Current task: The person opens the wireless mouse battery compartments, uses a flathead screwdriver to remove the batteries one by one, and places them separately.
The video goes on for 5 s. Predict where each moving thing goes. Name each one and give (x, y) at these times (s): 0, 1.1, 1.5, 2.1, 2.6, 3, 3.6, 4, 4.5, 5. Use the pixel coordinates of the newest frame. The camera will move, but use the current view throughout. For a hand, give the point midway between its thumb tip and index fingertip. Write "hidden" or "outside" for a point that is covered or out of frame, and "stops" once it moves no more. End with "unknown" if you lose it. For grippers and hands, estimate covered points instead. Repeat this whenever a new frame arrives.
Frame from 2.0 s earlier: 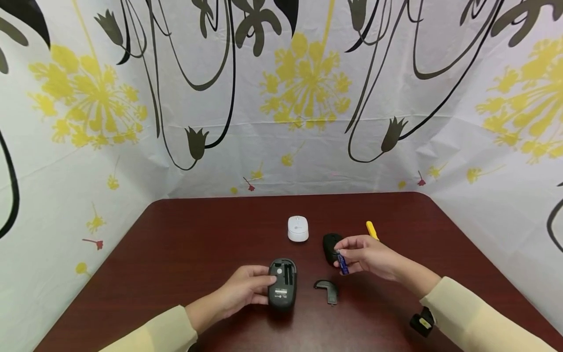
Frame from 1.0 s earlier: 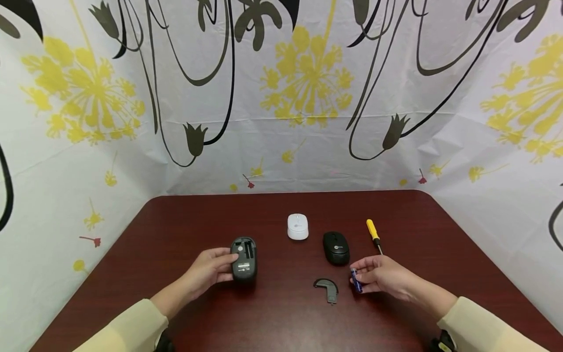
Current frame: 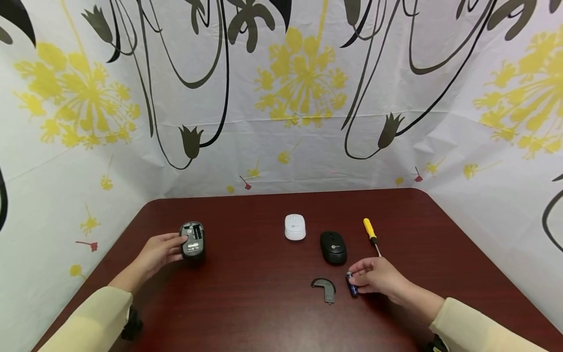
black wireless mouse: (193, 242) (177, 245) stops
left hand: (190, 236) (175, 240) (174, 242) (174, 244) (172, 244) (169, 244) (181, 224) (235, 230) (293, 242) (317, 249)
right hand: (354, 278) (355, 280) (354, 279) (354, 279) (355, 279) (356, 276) (359, 246) (358, 237) (353, 240) (350, 248)

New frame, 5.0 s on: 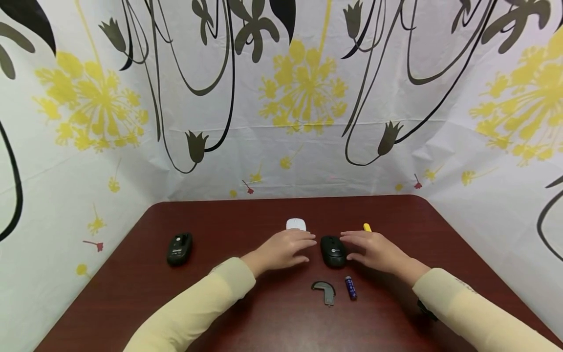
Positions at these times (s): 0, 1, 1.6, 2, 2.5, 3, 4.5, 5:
black wireless mouse: (333, 251) (334, 252) (334, 251) (334, 251) (332, 249) (326, 246) (299, 260) (294, 264)
left hand: (317, 251) (330, 255) (333, 253) (332, 252) (330, 248) (323, 246) (295, 250) (292, 252)
right hand: (349, 250) (348, 255) (346, 255) (347, 253) (347, 250) (340, 247) (312, 247) (309, 249)

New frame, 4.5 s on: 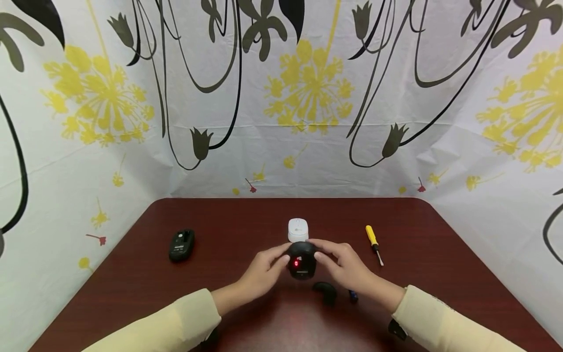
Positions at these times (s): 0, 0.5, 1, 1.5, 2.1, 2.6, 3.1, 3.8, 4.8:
black wireless mouse: (302, 260) (297, 264) (295, 268) (292, 271) (289, 273) (289, 274) stops
left hand: (298, 250) (294, 252) (295, 258) (295, 263) (292, 266) stops
right hand: (315, 248) (312, 249) (309, 253) (307, 257) (303, 256) (296, 258) (295, 261) (295, 262) (296, 254)

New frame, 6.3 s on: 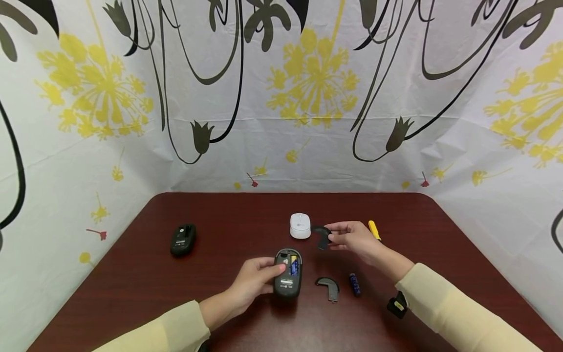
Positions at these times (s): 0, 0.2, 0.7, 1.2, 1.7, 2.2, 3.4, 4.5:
black curved battery cover: (322, 234) (324, 236) (323, 247) (321, 253) (321, 254) stops
right hand: (333, 232) (335, 234) (332, 242) (330, 249) (330, 251) (331, 254) (334, 256) (344, 233)

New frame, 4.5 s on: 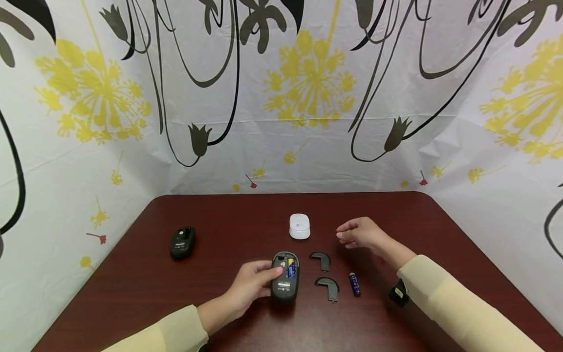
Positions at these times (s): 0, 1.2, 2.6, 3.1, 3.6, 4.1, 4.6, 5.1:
yellow-handled flathead screwdriver: (377, 240) (377, 240) (376, 241) (377, 240) (372, 232) (365, 225) (351, 222) (333, 227)
right hand: (343, 233) (382, 221) (376, 228) (377, 227) (376, 216) (371, 207) (361, 203) (342, 204)

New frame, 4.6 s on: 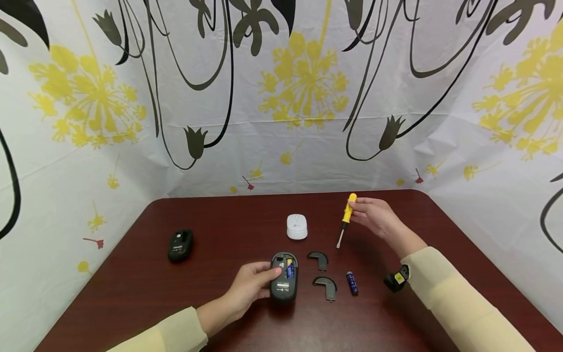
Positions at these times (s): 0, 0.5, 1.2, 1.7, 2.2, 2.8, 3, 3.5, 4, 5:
yellow-handled flathead screwdriver: (346, 221) (327, 226) (305, 235) (298, 243) (294, 250) (294, 250) (297, 245) (300, 238) (302, 238) (301, 243)
right hand: (356, 202) (337, 203) (316, 215) (308, 227) (298, 247) (300, 238) (304, 228) (308, 215) (311, 220) (310, 228)

